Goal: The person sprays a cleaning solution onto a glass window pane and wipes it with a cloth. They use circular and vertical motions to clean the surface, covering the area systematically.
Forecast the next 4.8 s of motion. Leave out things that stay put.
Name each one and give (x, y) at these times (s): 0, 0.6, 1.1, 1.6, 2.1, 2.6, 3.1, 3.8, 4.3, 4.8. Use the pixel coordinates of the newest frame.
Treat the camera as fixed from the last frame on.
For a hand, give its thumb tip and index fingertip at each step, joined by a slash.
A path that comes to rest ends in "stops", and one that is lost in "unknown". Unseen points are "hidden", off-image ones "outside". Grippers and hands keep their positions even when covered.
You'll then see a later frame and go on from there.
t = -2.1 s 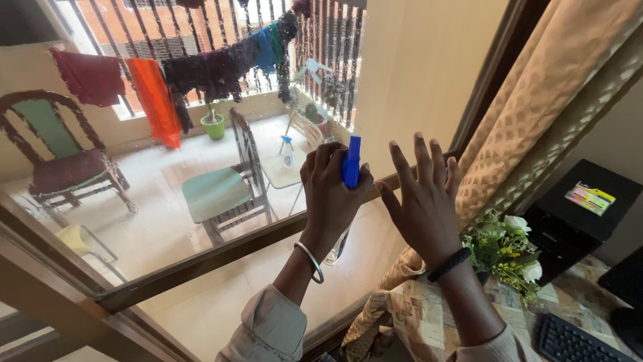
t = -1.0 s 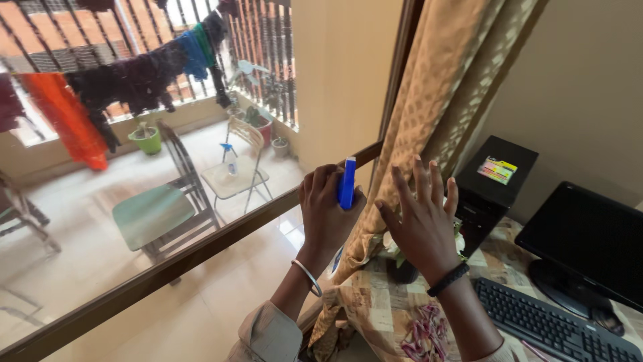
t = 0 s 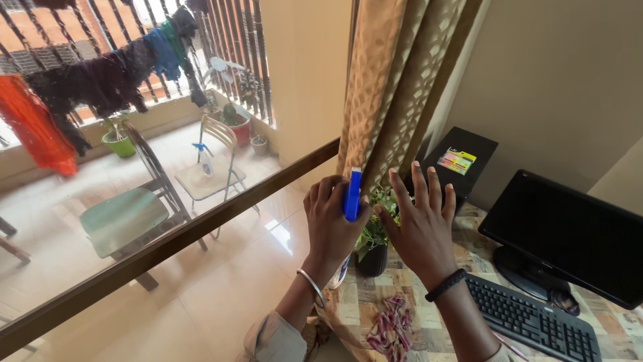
clear spray bottle with dark blue trigger head: (351, 211) (363, 218) (383, 222) (432, 255) (461, 279) (469, 294) (470, 307) (466, 334) (455, 337) (455, 337)
left hand: (366, 200)/(354, 188) (386, 214)/(372, 196) (408, 220)/(393, 203) (457, 247)/(447, 229) (491, 276)/(481, 257) (501, 291)/(490, 270) (512, 308)/(488, 281) (504, 339)/(486, 310) (490, 343)/(475, 315) (491, 343)/(470, 313)
right hand: (378, 208)/(394, 169) (390, 216)/(403, 176) (411, 221)/(428, 183) (462, 254)/(488, 219) (493, 284)/(523, 249) (500, 293)/(525, 264) (513, 308)/(535, 283) (507, 330)/(528, 311) (498, 342)/(522, 324) (491, 346)/(513, 326)

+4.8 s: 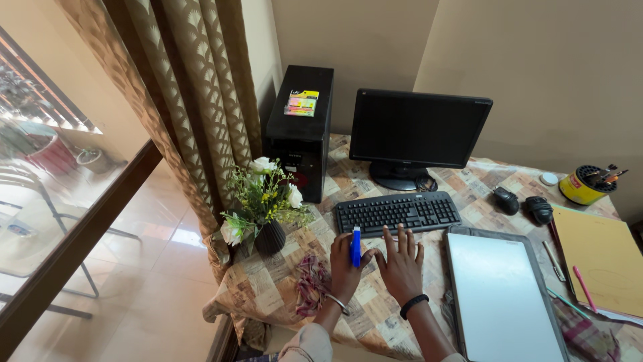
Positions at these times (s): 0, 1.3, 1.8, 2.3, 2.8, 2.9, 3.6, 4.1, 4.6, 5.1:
clear spray bottle with dark blue trigger head: (356, 257) (339, 261) stops
maroon checked cleaning cloth: (311, 284) (311, 284) (311, 284) (311, 284) (311, 284) (311, 284) (298, 277) (292, 280) (280, 282) (236, 277)
left hand: (374, 252)/(353, 236) (339, 290)/(325, 249) (310, 289)/(296, 256) (293, 287)/(279, 262) (290, 286)/(278, 261) (289, 286)/(277, 262) (281, 289)/(270, 264) (281, 289)/(268, 266) (275, 291)/(260, 268) (234, 293)/(215, 272)
right hand: (378, 252)/(387, 227) (342, 282)/(352, 254) (312, 295)/(310, 268) (305, 298)/(303, 271) (299, 289)/(302, 264) (298, 292)/(303, 266) (297, 293)/(301, 264) (296, 290)/(292, 269) (288, 295)/(284, 269) (251, 298)/(240, 269)

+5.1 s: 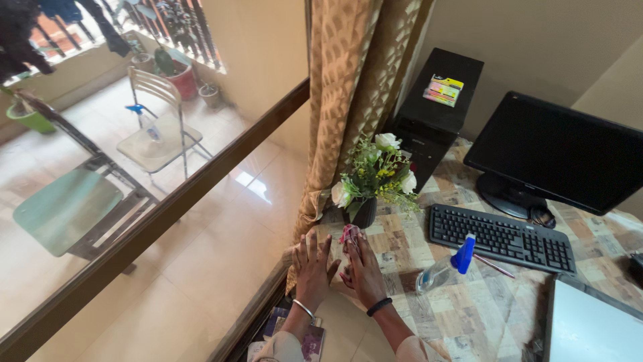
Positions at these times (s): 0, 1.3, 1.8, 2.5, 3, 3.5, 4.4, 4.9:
maroon checked cleaning cloth: (351, 247) (311, 223) (282, 208) (197, 193) (143, 186) (120, 171) (40, 141) outside
left hand: (338, 259)/(328, 235) (288, 245)/(269, 219) (263, 244)/(239, 216) (181, 234)/(145, 207) (105, 223)/(53, 195) (75, 213)/(20, 183) (41, 204)/outside (39, 204)/outside
right hand: (348, 271)/(350, 241) (315, 241)/(311, 216) (292, 229)/(280, 205) (216, 215)/(191, 192) (167, 210)/(135, 189) (144, 196)/(109, 174) (83, 170)/(32, 152) (7, 144)/outside

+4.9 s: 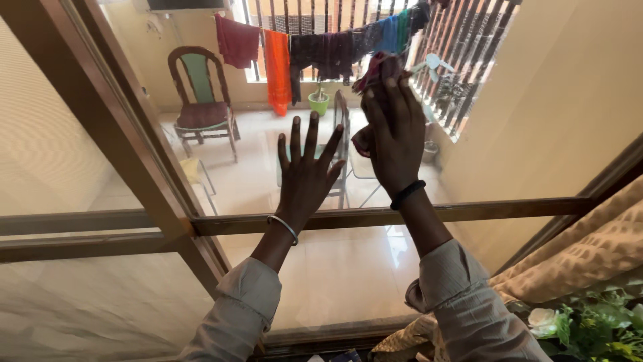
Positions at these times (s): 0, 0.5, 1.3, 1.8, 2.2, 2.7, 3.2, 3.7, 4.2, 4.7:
maroon checked cleaning cloth: (378, 87) (372, 44) (346, 38) (375, 38) (359, 55) (351, 42) (365, 30) (378, 47) (330, 36) (340, 21)
left hand: (344, 163)/(341, 126) (345, 162)/(344, 125) (344, 158)/(336, 120) (342, 157)/(334, 119) (341, 156)/(329, 118) (341, 156)/(331, 119) (340, 155)/(330, 117) (339, 157)/(331, 119) (338, 159)/(337, 122) (339, 154)/(340, 118)
right hand: (371, 121)/(368, 94) (364, 85)/(358, 52) (334, 65)/(335, 31) (363, 63)/(362, 27) (344, 90)/(342, 58) (331, 76)/(331, 41) (348, 54)/(352, 19) (351, 77)/(361, 39) (315, 75)/(312, 30) (324, 33)/outside

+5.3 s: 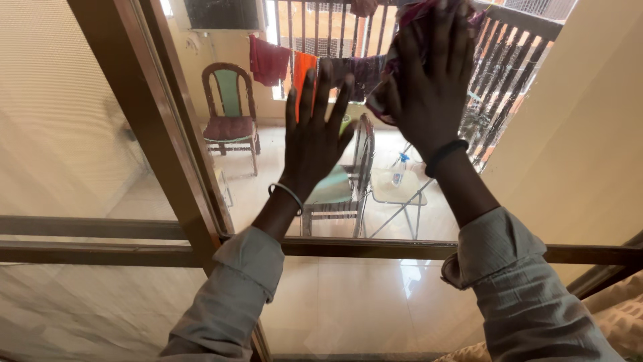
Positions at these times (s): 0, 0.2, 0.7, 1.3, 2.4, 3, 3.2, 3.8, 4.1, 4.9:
maroon checked cleaning cloth: (418, 50) (401, 65) (413, 64) (418, 59) (460, 60) (467, 70) (444, 69) (450, 73) (466, 77) (477, 75)
left hand: (359, 122)/(348, 77) (362, 77)/(353, 28) (382, 51)/(376, 3) (381, 53)/(376, 6) (381, 75)/(383, 32) (382, 80)/(378, 37) (382, 82)/(379, 39) (401, 92)/(401, 50) (402, 93)/(401, 53) (422, 94)/(425, 53)
right hand: (394, 82)/(406, 34) (381, 101)/(383, 59) (391, 97)/(401, 54) (397, 80)/(412, 34) (439, 85)/(451, 39) (448, 93)/(465, 52) (413, 102)/(428, 63) (422, 105)/(434, 63) (439, 105)/(455, 68) (448, 94)/(468, 57)

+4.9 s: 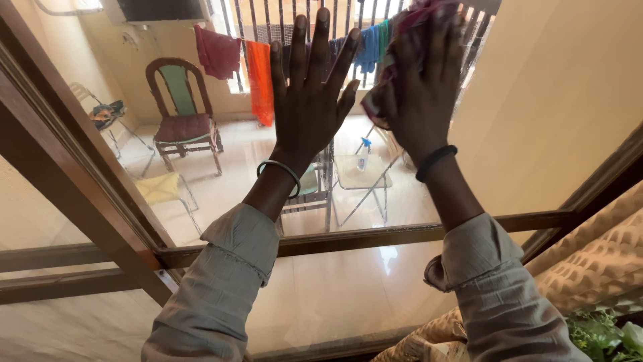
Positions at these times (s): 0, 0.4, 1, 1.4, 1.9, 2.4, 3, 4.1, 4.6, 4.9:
maroon checked cleaning cloth: (410, 56) (434, 61) (432, 57) (402, 67) (423, 86) (427, 92) (419, 92) (437, 96) (450, 78) (472, 85)
left hand: (356, 79)/(352, 36) (354, 79)/(354, 38) (353, 78)/(352, 32) (352, 76)/(351, 31) (373, 77)/(367, 36) (370, 79)/(367, 37) (377, 83)/(379, 33) (399, 86)/(406, 43) (414, 91)/(416, 40) (418, 89)/(422, 42)
right hand: (385, 78)/(399, 38) (418, 81)/(435, 40) (418, 76)/(428, 41) (379, 95)/(386, 53) (404, 106)/(413, 73) (402, 113)/(414, 81) (398, 118)/(406, 82) (415, 120)/(425, 86) (430, 104)/(440, 66) (451, 101)/(465, 64)

